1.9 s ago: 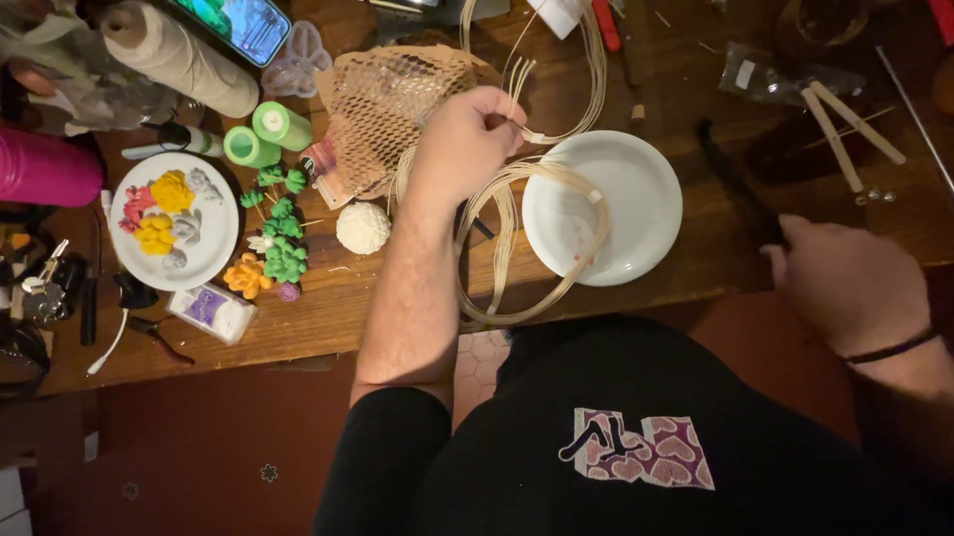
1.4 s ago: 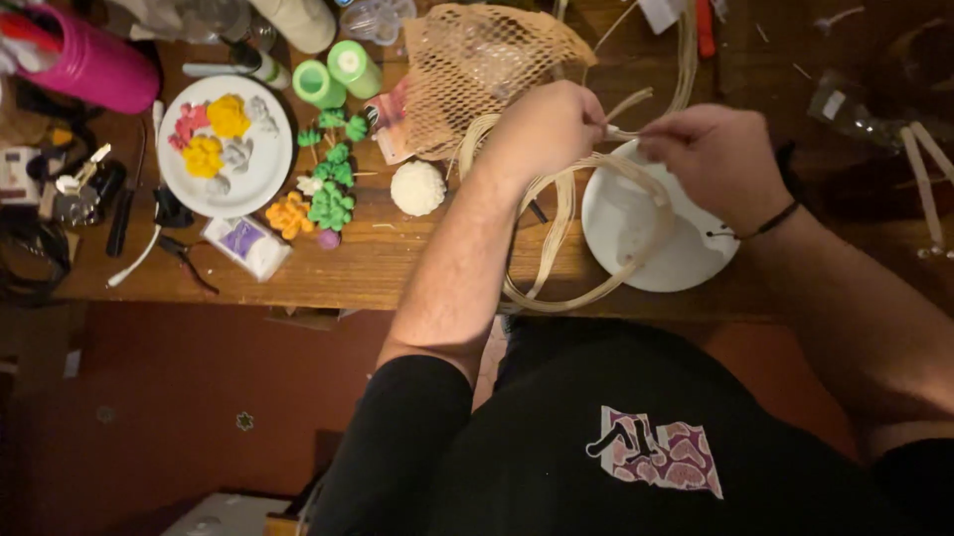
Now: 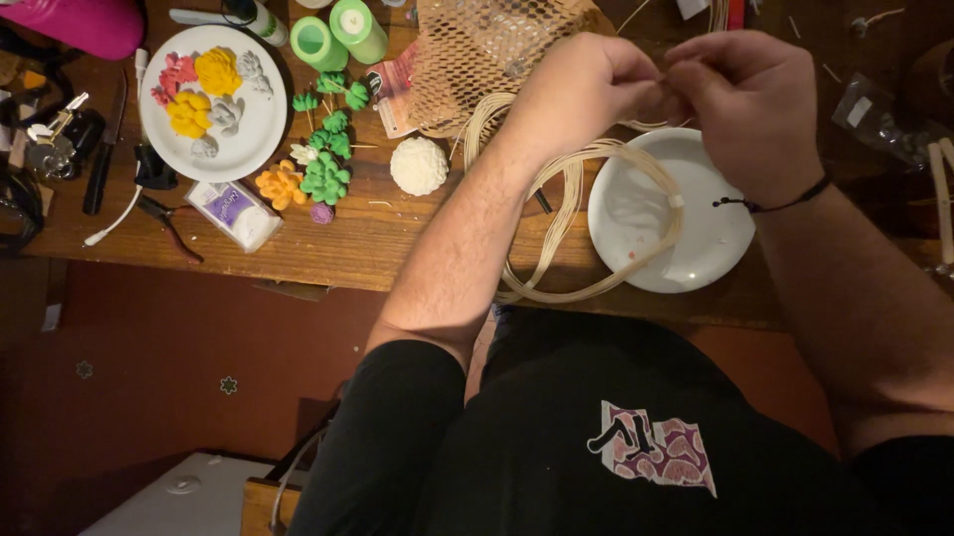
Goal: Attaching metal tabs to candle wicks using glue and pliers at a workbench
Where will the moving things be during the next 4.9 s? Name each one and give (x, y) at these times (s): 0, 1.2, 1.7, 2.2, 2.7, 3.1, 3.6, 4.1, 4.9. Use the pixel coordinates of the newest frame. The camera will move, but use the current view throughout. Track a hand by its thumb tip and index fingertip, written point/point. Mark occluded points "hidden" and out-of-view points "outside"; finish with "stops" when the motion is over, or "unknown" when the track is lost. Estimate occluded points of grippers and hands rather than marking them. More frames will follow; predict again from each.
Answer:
black wick trimmer scissors: (833, 231) (833, 231) (833, 231) (833, 231) (833, 231) (819, 242) (812, 220) (698, 217) (657, 172)
thin coil of wick cord: (663, 45) (660, 52) (659, 65) (657, 69) (656, 68) (652, 69) (659, 61) stops
left hand: (667, 101)/(659, 101) (662, 79)/(670, 92) (635, 19)/(590, 77) (621, 21)/(615, 61) (618, 21)/(630, 38) (607, 29)/(604, 36) (622, 16)/(628, 25) (618, 8)/(629, 19) outside/(610, 17)
right hand: (678, 66)/(667, 58) (704, 24)/(687, 50) outside/(905, 513) outside (763, 374)/(750, 370) (824, 325)/(852, 300) (832, 285)/(840, 260) (767, 282)/(693, 281) (707, 234)/(642, 237)

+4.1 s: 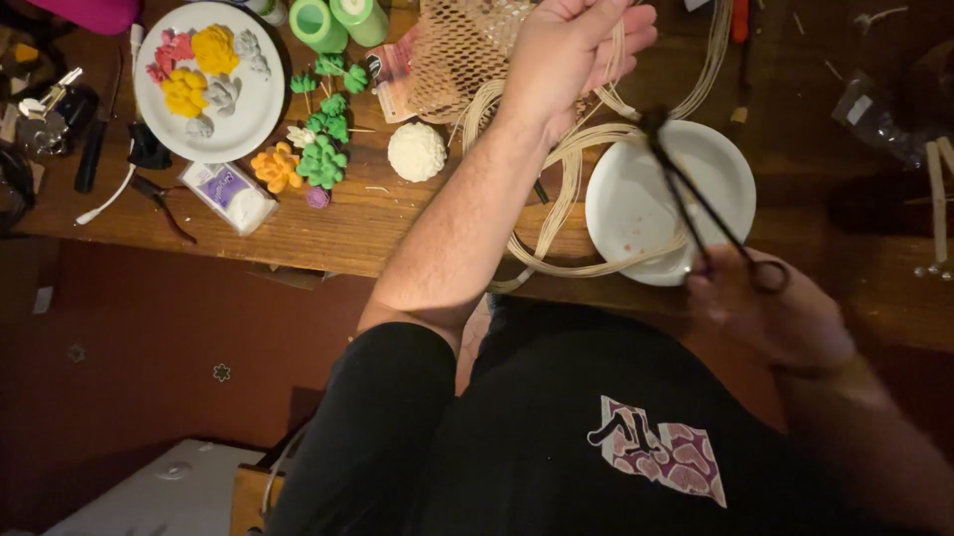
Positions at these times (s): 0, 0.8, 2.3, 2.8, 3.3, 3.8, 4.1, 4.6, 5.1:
black wick trimmer scissors: (698, 205) (659, 159) (804, 184) (815, 214) stops
thin coil of wick cord: (663, 48) (663, 44) (683, 42) stops
bunch of short cut wicks: hidden hidden outside (750, 310) outside outside outside outside outside
left hand: outside/(634, 5) outside/(616, 3) (678, 36)/(683, 42) (730, 323)/(740, 323) outside outside outside outside outside
right hand: (763, 273)/(690, 271) (706, 224)/(641, 226) (784, 252)/(806, 233) (775, 317)/(801, 284) outside outside outside outside outside

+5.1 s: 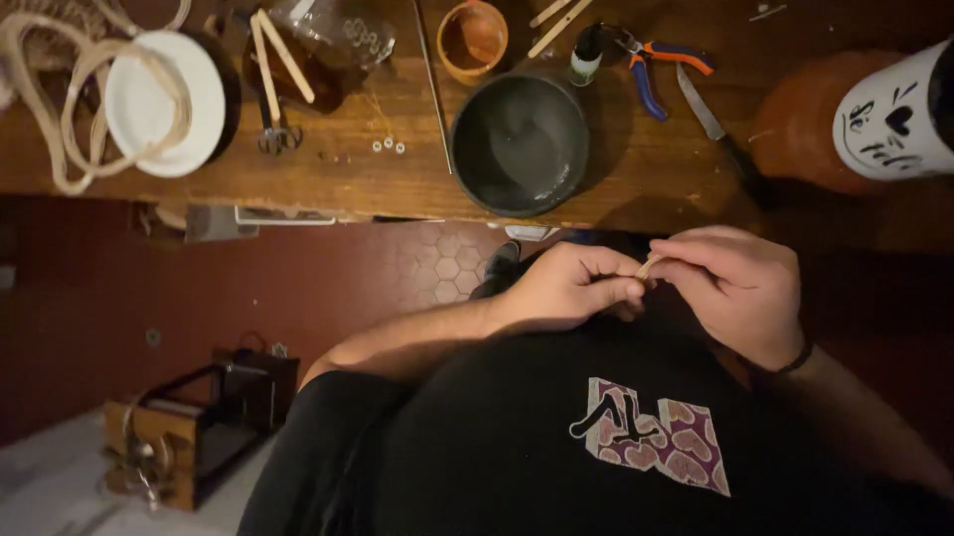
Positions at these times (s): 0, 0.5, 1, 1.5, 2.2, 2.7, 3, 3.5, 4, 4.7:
bunch of short cut wicks: (647, 268) (671, 265) (631, 249) (434, 191) (418, 144) (412, 138) stops
small metal wick tab: (400, 147) (400, 147) (400, 147) (400, 147) (400, 147) (403, 146) (441, 158) (632, 220) (657, 206) (666, 210)
left hand: (640, 288)/(653, 285) (659, 287)/(660, 281) (608, 281)/(577, 282) (422, 240)/(425, 242) (354, 193)/(361, 198) (351, 192)/(356, 198) (357, 192)/(362, 196) (417, 201)/(434, 181) (417, 181)/(432, 170) (438, 186)/(425, 165)
right hand: (653, 256)/(654, 248) (690, 235)/(695, 236) (665, 216)/(686, 199) (454, 147)/(446, 133) (428, 117)/(432, 124) (405, 144)/(412, 149) (448, 156)/(447, 157) (634, 215)/(639, 217) (665, 211)/(662, 211) (672, 211)/(666, 196)

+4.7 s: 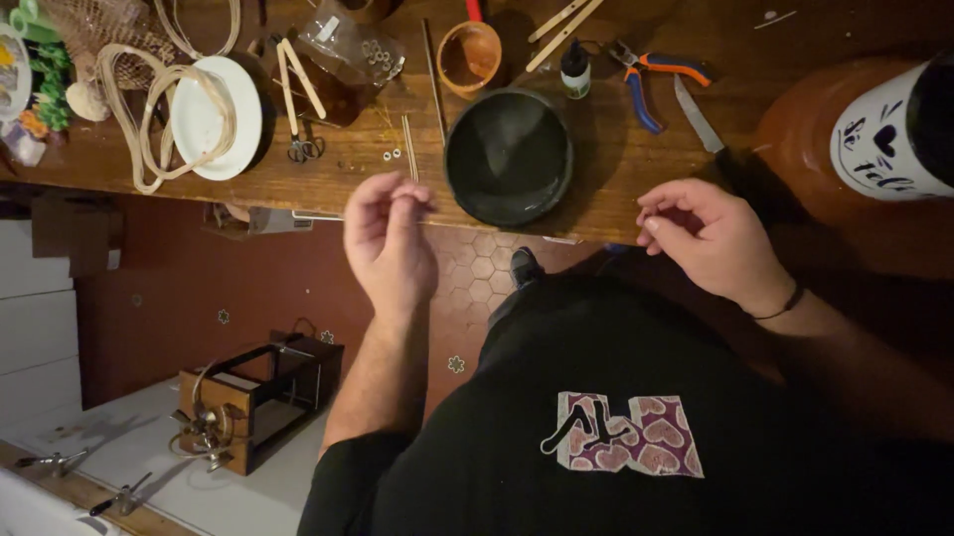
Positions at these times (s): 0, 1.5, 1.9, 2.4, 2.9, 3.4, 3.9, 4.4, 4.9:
single cut wick: (423, 208) (418, 212) (422, 198) (435, 212) (469, 245) (467, 255) (396, 148) (383, 135) (379, 148)
small metal wick tab: (642, 220) (441, 209) (436, 202) (456, 203) (447, 236) (438, 272) (401, 204) (388, 194) (377, 209)
orange and blue pliers: (650, 74) (650, 74) (650, 74) (650, 74) (650, 74) (650, 74) (644, 74) (708, 99) (454, 205)
left hand: (409, 196)/(395, 177) (395, 225)/(390, 219) (409, 196)/(408, 195) (414, 234)/(465, 181) (439, 274)/(468, 242) (435, 286)/(458, 266) (410, 211)/(412, 177) (399, 201)/(396, 167) (386, 218)/(392, 184)
right hand: (648, 221)/(643, 207) (444, 214)/(442, 202) (442, 196)/(440, 200) (462, 201)/(463, 200) (490, 230)/(493, 227) (499, 235)/(494, 236) (634, 132)/(675, 53) (699, 135)/(676, 107) (458, 224)/(450, 191)

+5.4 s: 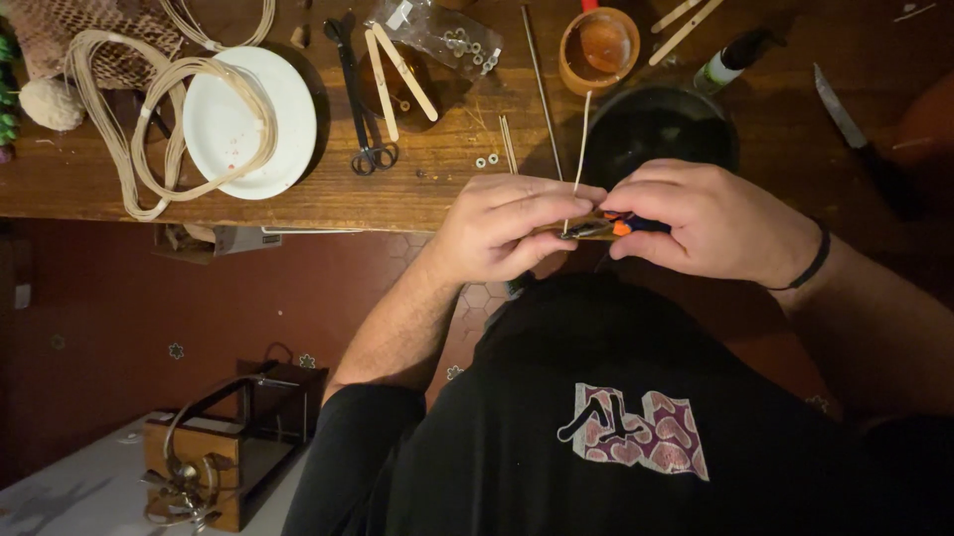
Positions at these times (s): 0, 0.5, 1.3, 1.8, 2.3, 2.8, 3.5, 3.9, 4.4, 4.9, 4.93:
single cut wick: (578, 162) (574, 161) (575, 171) (644, 284) (658, 271) (672, 142) (650, 120) (606, 129) stops
small metal wick tab: (566, 234) (565, 232) (557, 238) (612, 306) (617, 289) (648, 150) (641, 137) (635, 156) stops
orange and blue pliers: (620, 226) (623, 227) (683, 213) (728, 234) (762, 239) (736, 133) (719, 117) (790, 145) (833, 203) (808, 203) (811, 204)
left hand: (575, 243)/(587, 209) (574, 239)/(583, 209) (576, 253)/(591, 219) (604, 328)/(621, 328) (598, 306)/(620, 301) (522, 215)/(532, 212) (518, 209)/(530, 203) (515, 203)/(523, 198) (489, 193)/(501, 176) (476, 174)/(475, 167) (475, 176)/(475, 171)
right hand: (608, 253)/(602, 215) (605, 254)/(613, 218) (649, 226)/(646, 196) (666, 252)/(674, 248) (681, 258)/(701, 254) (674, 136)/(699, 133) (669, 129)/(696, 101) (738, 140)/(760, 123) (806, 196)/(818, 175) (772, 192)/(802, 177) (776, 189)/(805, 176)

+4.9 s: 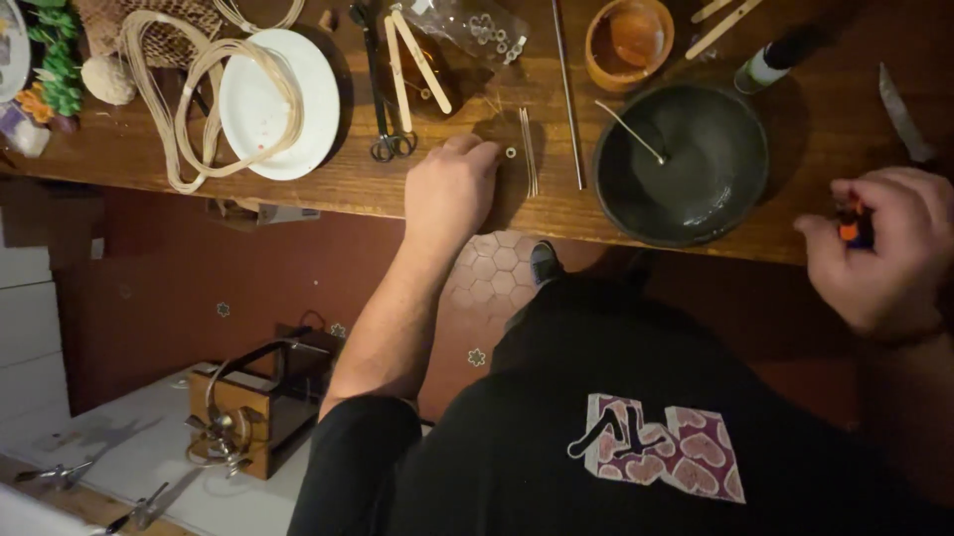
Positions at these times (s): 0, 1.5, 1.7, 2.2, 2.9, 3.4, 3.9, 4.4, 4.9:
single cut wick: hidden (522, 216) (508, 224) (546, 224) (623, 237) (659, 188) (653, 195) (646, 201) (586, 134)
small metal wick tab: hidden (490, 179) (507, 174) (533, 187) hidden hidden (622, 241) (606, 249) (578, 202)
orange and blue pliers: (853, 220) (583, 310) (575, 315) (598, 319) (719, 193) (744, 143) (759, 138) (742, 141) (731, 208)
left hand: (491, 164)/(491, 159) (483, 175)/(501, 166) (498, 170)/(515, 162) (528, 181)/(546, 173) (627, 222)/(638, 228) (632, 217)/(648, 206) (628, 252)/(637, 233) (616, 264)/(638, 241) (583, 209)/(606, 175)
right hand: (816, 200)/(850, 189) (535, 276)/(539, 275) (530, 273)/(526, 284) (559, 273)/(551, 282) (656, 194)/(654, 180) (680, 158)/(692, 134) (692, 148)/(701, 127) (680, 152)/(688, 133) (687, 213)/(685, 199)

